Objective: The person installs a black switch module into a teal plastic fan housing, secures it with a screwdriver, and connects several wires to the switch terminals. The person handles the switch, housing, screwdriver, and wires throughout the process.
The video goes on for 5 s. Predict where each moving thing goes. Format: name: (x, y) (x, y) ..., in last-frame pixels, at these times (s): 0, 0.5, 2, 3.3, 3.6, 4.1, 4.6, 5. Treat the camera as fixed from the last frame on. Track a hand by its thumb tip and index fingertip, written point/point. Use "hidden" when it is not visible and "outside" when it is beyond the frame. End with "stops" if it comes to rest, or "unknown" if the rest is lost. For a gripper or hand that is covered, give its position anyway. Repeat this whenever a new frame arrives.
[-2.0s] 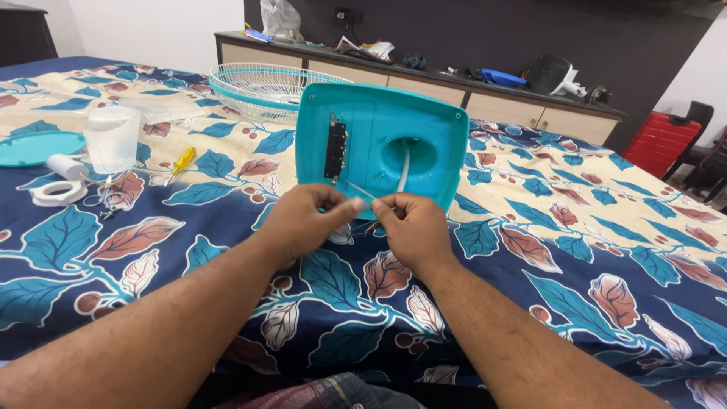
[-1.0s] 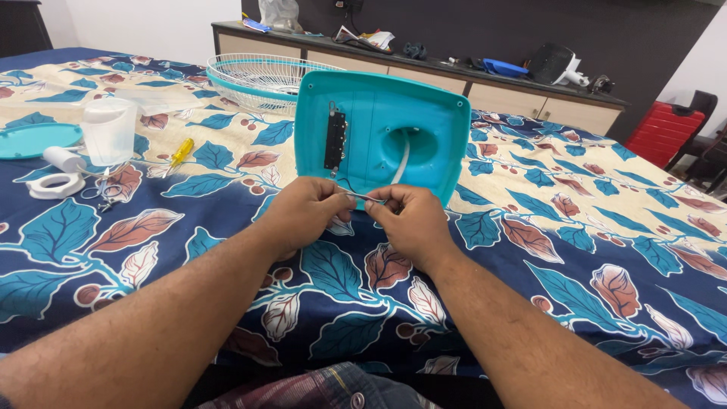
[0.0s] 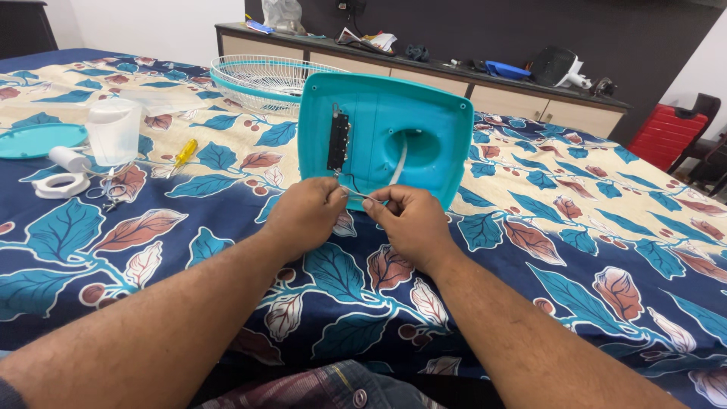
small steel scissors: (106, 184) (106, 184) (106, 184) hidden hidden (97, 179) (119, 150) (205, 170)
left hand: (345, 188)/(336, 203) (340, 188)/(342, 184) (347, 196)/(344, 190) (133, 170)/(114, 171) (114, 190)/(80, 197) (117, 201)/(59, 200) (150, 179)/(126, 185) (293, 188)/(276, 198)
right hand: (365, 205)/(370, 204) (375, 194)/(374, 207) (374, 196)/(376, 208) (366, 209)/(371, 212) (365, 212)/(370, 215) (364, 212)/(369, 214) (364, 209)/(369, 212) (374, 195)/(373, 210)

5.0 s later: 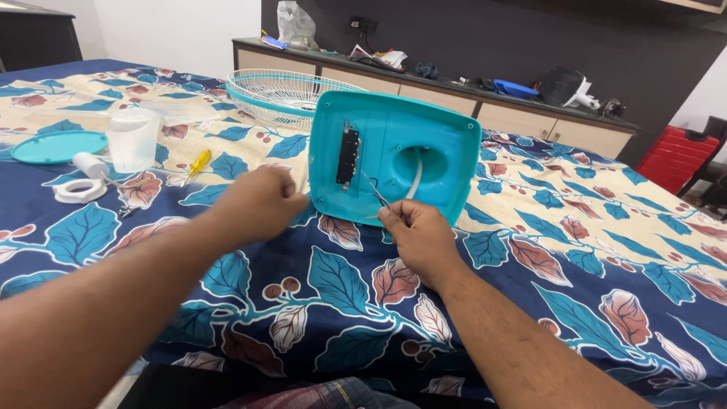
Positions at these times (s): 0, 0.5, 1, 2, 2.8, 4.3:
white cable with thin colored wires: (386, 204) (406, 196) stops
small steel scissors: (222, 183) (347, 216) (333, 233) (321, 236) (349, 194) (364, 210)
left hand: (303, 202)/(286, 211) (352, 231)/(323, 235) (322, 241)/(323, 236) (308, 239)/(309, 238) (335, 194)/(339, 207) (369, 225)/(356, 244)
right hand: (381, 210)/(380, 225) (398, 199)/(395, 219) (399, 198)/(397, 220) (396, 199)/(394, 217) (400, 195)/(396, 213) (397, 194)/(400, 210)

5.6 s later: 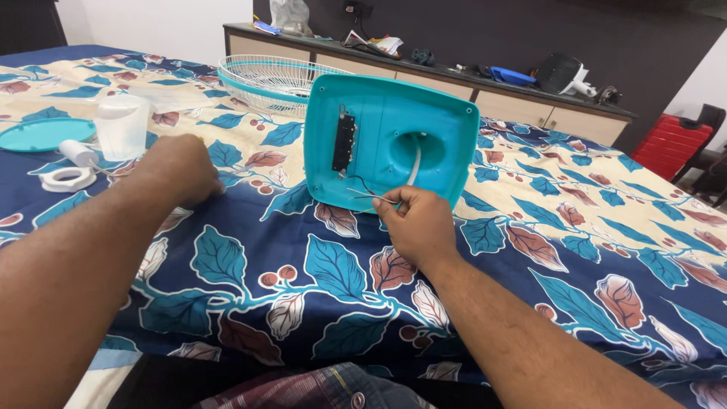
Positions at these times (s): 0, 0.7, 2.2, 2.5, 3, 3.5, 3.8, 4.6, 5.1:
left hand: (217, 190)/(193, 177) (364, 208)/(353, 191) (353, 199)/(352, 198) (359, 212)/(359, 196) (360, 206)/(358, 200) (353, 194)/(348, 203) (353, 190)/(344, 207) (345, 186)/(339, 178) (333, 178)/(332, 192)
right hand: (375, 203)/(384, 205) (382, 191)/(388, 204) (375, 204)/(377, 203) (374, 207)/(375, 203) (371, 209)/(373, 207) (368, 212)/(367, 205) (368, 211)/(367, 204) (381, 198)/(384, 201) (380, 199)/(383, 203)

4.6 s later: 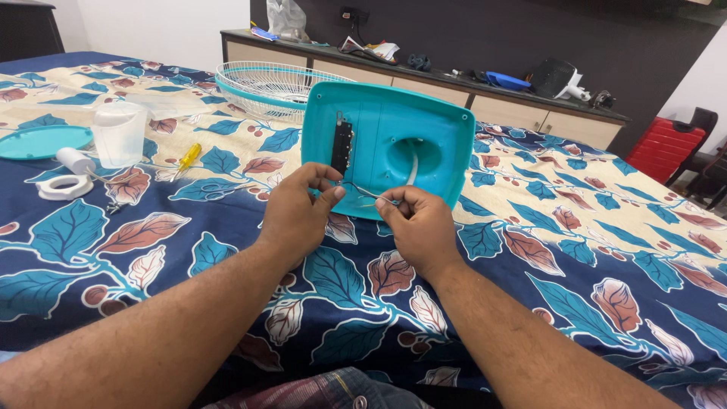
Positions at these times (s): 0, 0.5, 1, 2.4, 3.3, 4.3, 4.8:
white cable with thin colored wires: (382, 199) (381, 199) (383, 197) (364, 200) (369, 199) (361, 197) (354, 199)
left hand: (342, 191)/(336, 183) (330, 184)/(329, 197) (316, 160)/(323, 211) (335, 189)/(332, 211) (354, 201)/(353, 205) (346, 198)/(340, 180) (346, 196)/(343, 202)
right hand: (378, 203)/(381, 206) (377, 204)/(380, 208) (379, 201)/(380, 206) (368, 206)/(373, 203) (374, 206)/(377, 204) (363, 201)/(364, 198) (353, 205)/(356, 203)

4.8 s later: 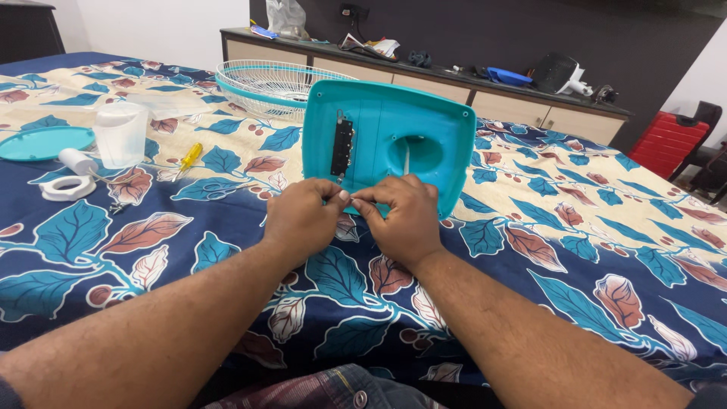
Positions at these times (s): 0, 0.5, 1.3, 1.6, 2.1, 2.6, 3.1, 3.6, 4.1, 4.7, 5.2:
left hand: (346, 194)/(343, 201) (337, 173)/(334, 191) (339, 178)/(328, 213) (344, 183)/(339, 189) (343, 185)/(334, 206) (325, 164)/(326, 200) (341, 184)/(336, 198) (335, 169)/(322, 215) (331, 165)/(316, 157) (336, 174)/(335, 163) (336, 175)/(334, 163)
right hand: (353, 203)/(356, 201) (358, 201)/(361, 200) (350, 207)/(354, 207) (354, 202)/(360, 203) (355, 213)/(354, 210) (358, 205)/(358, 204) (353, 210)/(356, 210) (356, 206)/(358, 206) (364, 177)/(365, 170) (356, 175)/(368, 185) (352, 172)/(366, 185)

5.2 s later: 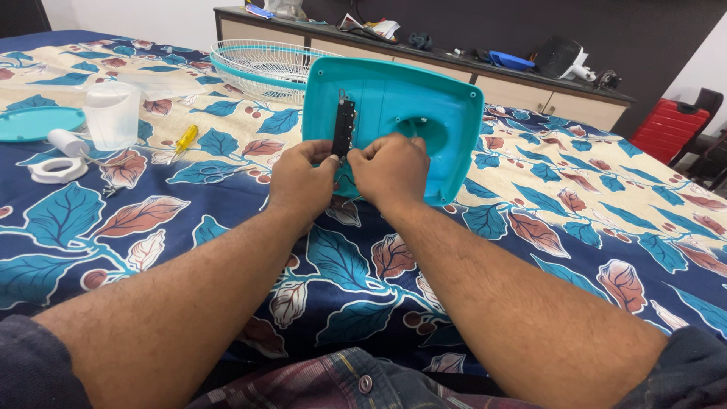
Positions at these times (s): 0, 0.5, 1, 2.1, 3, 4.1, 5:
right hand: (351, 155)/(365, 169) (349, 153)/(362, 169) (350, 149)/(364, 165) (350, 150)/(362, 165) (348, 154)/(360, 165) (351, 150)/(359, 157) (356, 150)/(361, 151)

